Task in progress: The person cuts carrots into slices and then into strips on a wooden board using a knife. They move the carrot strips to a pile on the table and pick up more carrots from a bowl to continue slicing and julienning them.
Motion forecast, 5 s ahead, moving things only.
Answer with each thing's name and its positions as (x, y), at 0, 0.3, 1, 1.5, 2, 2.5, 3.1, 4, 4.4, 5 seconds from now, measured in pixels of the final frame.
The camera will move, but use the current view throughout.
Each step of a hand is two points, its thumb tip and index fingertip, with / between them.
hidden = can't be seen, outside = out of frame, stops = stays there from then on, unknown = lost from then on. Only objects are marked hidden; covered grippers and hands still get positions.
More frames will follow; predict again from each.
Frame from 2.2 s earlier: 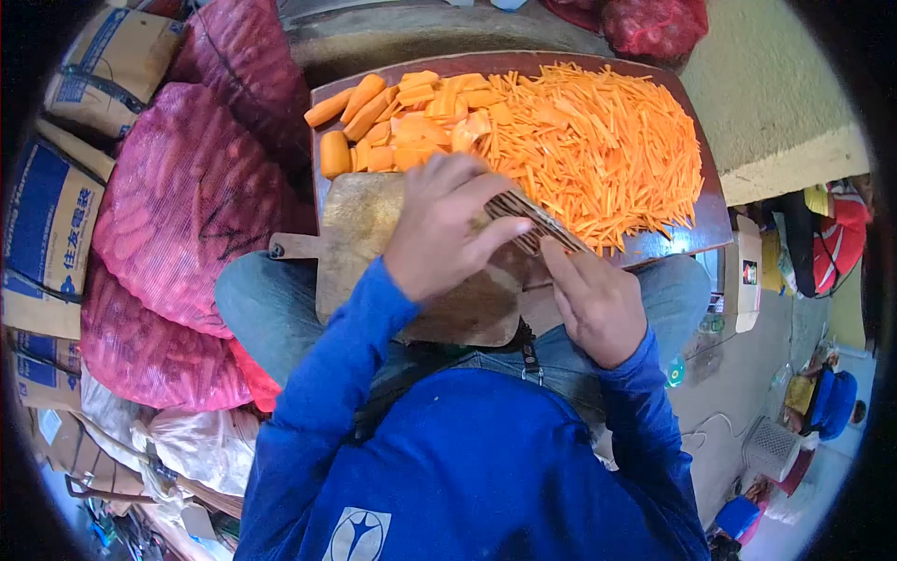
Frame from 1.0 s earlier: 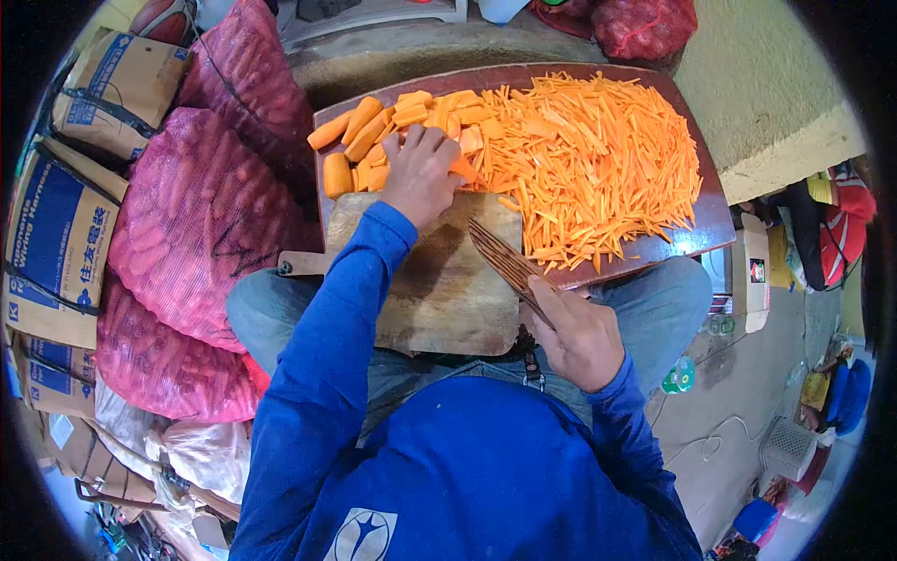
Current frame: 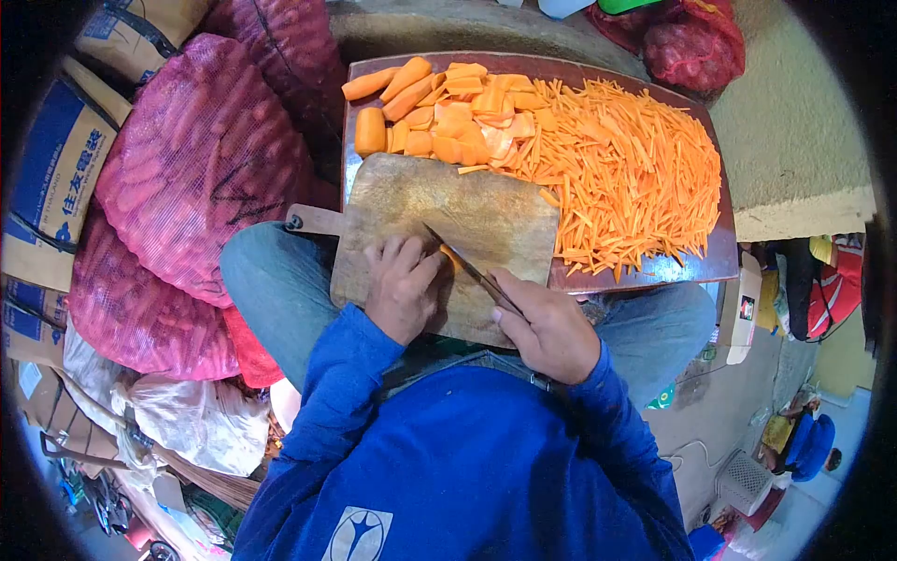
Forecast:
kitchen knife with ridged blade: (474, 273) (474, 271) (464, 278) (456, 284) (442, 264) (447, 271) (440, 263) (456, 246) (485, 263) (638, 182)
left hand: (436, 281)/(444, 255) (440, 280)/(446, 260) (441, 282)/(442, 258) (437, 277)/(436, 259) (433, 276)/(434, 260) (431, 278)/(432, 259) (431, 275)/(432, 259) (420, 273)/(422, 255) (408, 257)/(405, 249) (428, 264)/(432, 258)
right hand: (499, 315)/(495, 272) (500, 323)/(501, 272) (491, 332)/(491, 292) (476, 324)/(474, 284) (464, 309)/(460, 269) (470, 318)/(469, 283) (463, 308)/(460, 275) (480, 300)/(483, 262) (516, 310)/(520, 273) (644, 237)/(650, 212)

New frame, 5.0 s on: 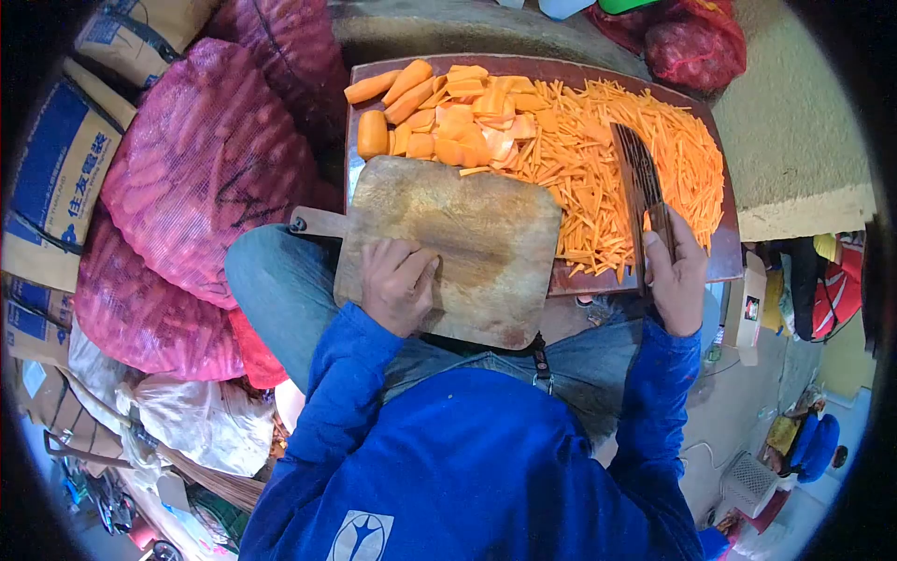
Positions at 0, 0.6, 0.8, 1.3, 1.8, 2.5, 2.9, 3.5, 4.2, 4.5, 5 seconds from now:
kitchen knife with ridged blade: (639, 182) (587, 215) (588, 213) (586, 214) (534, 248) (497, 278) (486, 291) (488, 282) (498, 247) (498, 258) (481, 242)
stack of carrot slices: hidden (525, 130) (527, 126) (526, 141) (450, 261) (442, 261) (432, 261) (434, 264) (463, 226) stops
left hand: (430, 266)/(433, 259) (515, 150)/(527, 117) (513, 142)/(536, 105) (533, 164)/(538, 118) (454, 276)/(439, 247) (428, 283)/(436, 259) (405, 263)/(412, 239) (436, 267)/(431, 237) (457, 239)/(453, 218) (451, 246)/(458, 221) (452, 249)/(456, 223)
right hand: (645, 237)/(651, 212) (611, 258)/(603, 230) (609, 258)/(601, 230) (603, 256)/(597, 226) (563, 296)/(558, 263) (525, 330)/(522, 288) (522, 342)/(516, 305) (524, 337)/(521, 298) (523, 290)/(520, 255) (518, 305)/(518, 262) (502, 288)/(505, 255)

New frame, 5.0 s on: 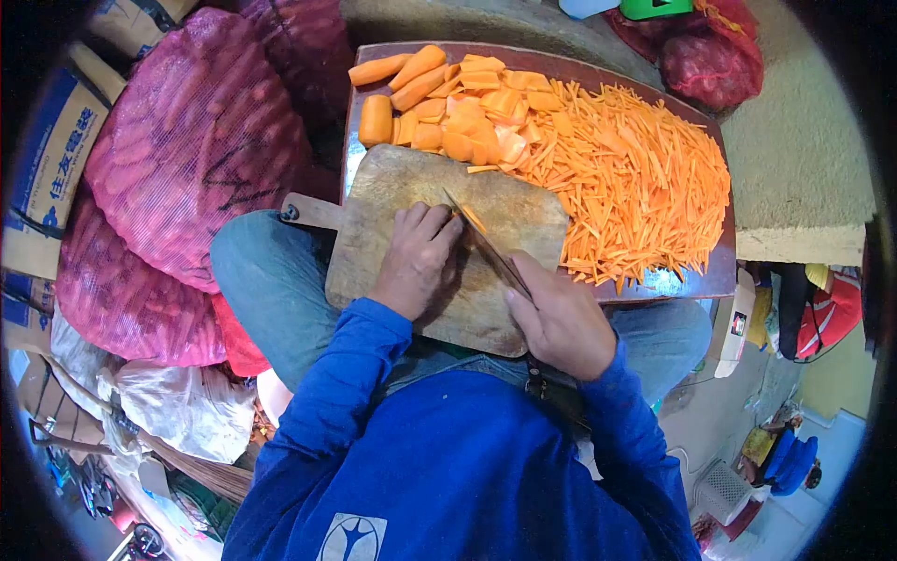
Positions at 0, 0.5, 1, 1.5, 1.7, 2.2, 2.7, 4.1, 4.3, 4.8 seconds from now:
kitchen knife with ridged blade: (489, 248) (479, 245) (470, 240) (463, 239) (466, 239) (462, 237) (462, 238) (519, 253) (490, 279) (441, 303)
left hand: (455, 250)/(461, 223) (451, 250)/(457, 230) (444, 252)/(452, 228) (443, 251)/(446, 234) (447, 253)/(447, 234) (443, 254)/(447, 230) (442, 258)/(445, 233) (424, 296)/(433, 256) (424, 293)/(425, 258) (413, 295)/(403, 277)
right hand: (508, 300)/(513, 264) (495, 291)/(496, 260) (492, 286)/(494, 252) (483, 279)/(484, 250) (481, 285)/(487, 254) (483, 283)/(486, 250) (480, 284)/(485, 255) (547, 311)/(549, 279) (517, 332)/(516, 297) (468, 348)/(465, 310)

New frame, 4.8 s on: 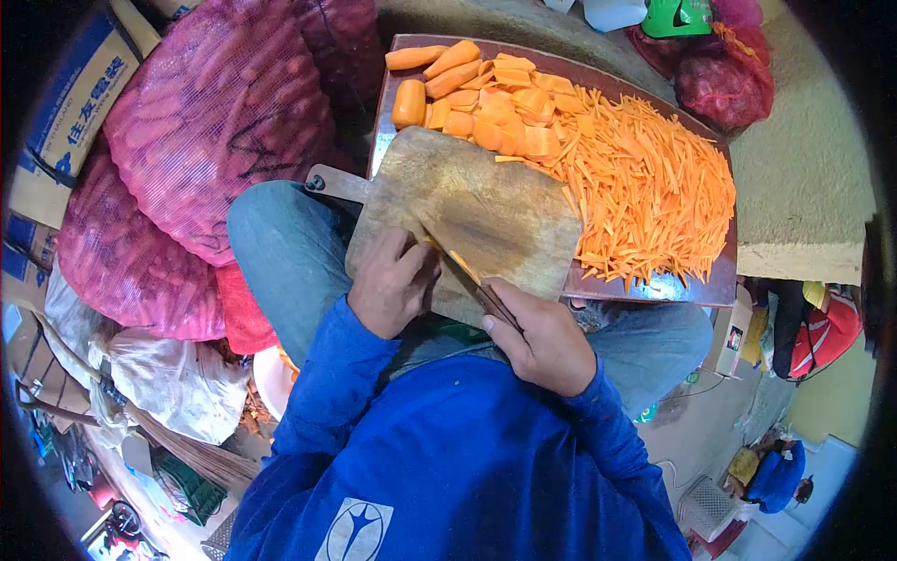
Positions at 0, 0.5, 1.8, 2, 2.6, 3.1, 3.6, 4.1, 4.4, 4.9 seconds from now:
kitchen knife with ridged blade: (467, 278) (449, 269) (430, 276) (436, 276) (426, 271) (451, 271) (607, 214) (662, 191) (671, 187) (673, 182)
stack of carrot slices: (454, 261) (438, 247) (431, 253) (437, 253) (428, 248) (437, 239) hidden hidden hidden hidden
left hand: (434, 272)/(427, 253) (423, 272)/(426, 250) (408, 273)/(413, 258) (408, 273)/(412, 258) (411, 267)/(415, 255) (391, 242)/(390, 236) (423, 254)/(418, 249) (458, 258)/(459, 247) (527, 221)/(533, 209) (594, 145)/(597, 125)
right hand: (490, 323)/(488, 287) (474, 317)/(477, 284) (461, 319)/(458, 285) (468, 324)/(464, 288) (451, 305)/(446, 272) (487, 317)/(483, 291) (625, 247)/(623, 228) (675, 226)/(676, 206) (685, 223)/(683, 204) (690, 216)/(684, 199)

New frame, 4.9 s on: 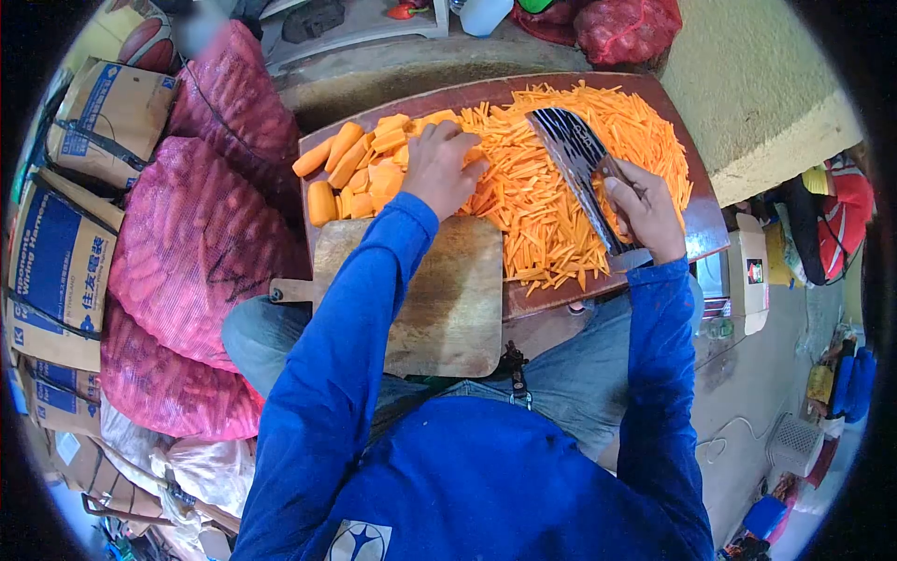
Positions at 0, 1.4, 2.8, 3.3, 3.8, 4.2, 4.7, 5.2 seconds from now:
kitchen knife with ridged blade: (576, 158) (557, 217) (552, 215) (541, 218) (549, 222) (539, 217) (528, 210) (482, 244)
small flat carrot slices: hidden hidden (531, 159) (550, 195) (538, 188) (527, 182) (489, 162) (378, 293)
left hand: (481, 165)/(475, 145) (509, 116)/(515, 104) (532, 169)/(547, 155) (538, 190)/(546, 183) (549, 198)/(558, 192) (521, 185)/(527, 171) (486, 173)/(488, 159) (377, 301)/(372, 279)
right hand: (608, 184)/(598, 169) (574, 257)/(566, 218) (572, 254)/(568, 219) (562, 262)/(558, 226) (563, 262)/(560, 227) (561, 263)/(554, 225) (559, 260)/(554, 226) (526, 293)/(517, 254)

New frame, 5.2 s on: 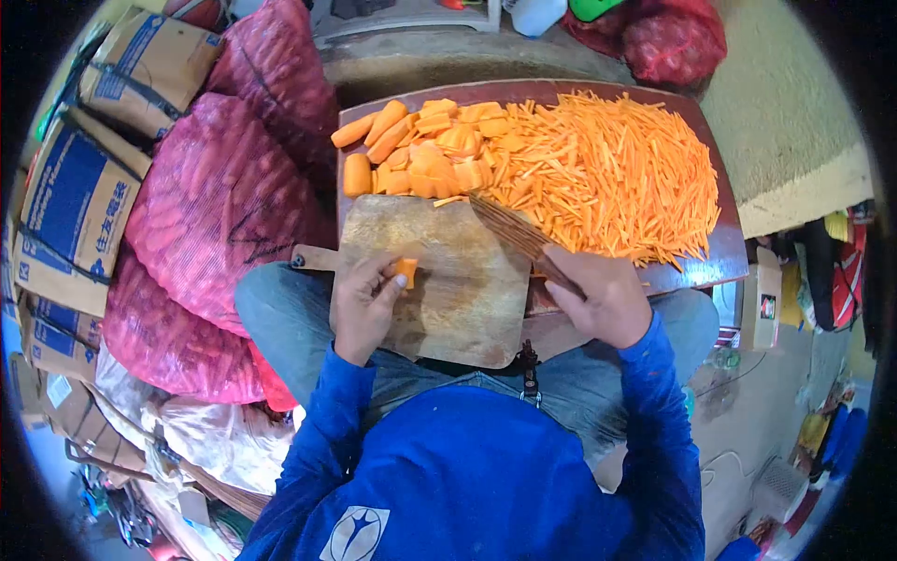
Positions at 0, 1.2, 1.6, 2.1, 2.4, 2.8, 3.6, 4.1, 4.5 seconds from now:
kitchen knife with ridged blade: (519, 234) (503, 285) (558, 244) (500, 305) (479, 288) (482, 294) (476, 291) (470, 282) (467, 286)
small flat carrot slices: (405, 271) (464, 277) (471, 276) (474, 274) (474, 271) (479, 279) stops
left hand: (402, 279)/(401, 256) (450, 295)/(454, 281) (466, 295)/(465, 278) (464, 296)/(475, 277) (470, 298)/(477, 279) (468, 296)/(472, 282) (470, 303)/(475, 286) (464, 309)/(472, 287) (463, 309)/(470, 286)
right hand: (554, 289)/(551, 249) (531, 332)/(533, 296) (574, 287)/(580, 258) (520, 355)/(524, 312) (495, 340)/(501, 303) (498, 345)/(502, 315) (491, 338)/(496, 303) (481, 328)/(487, 294) (476, 332)/(483, 302)

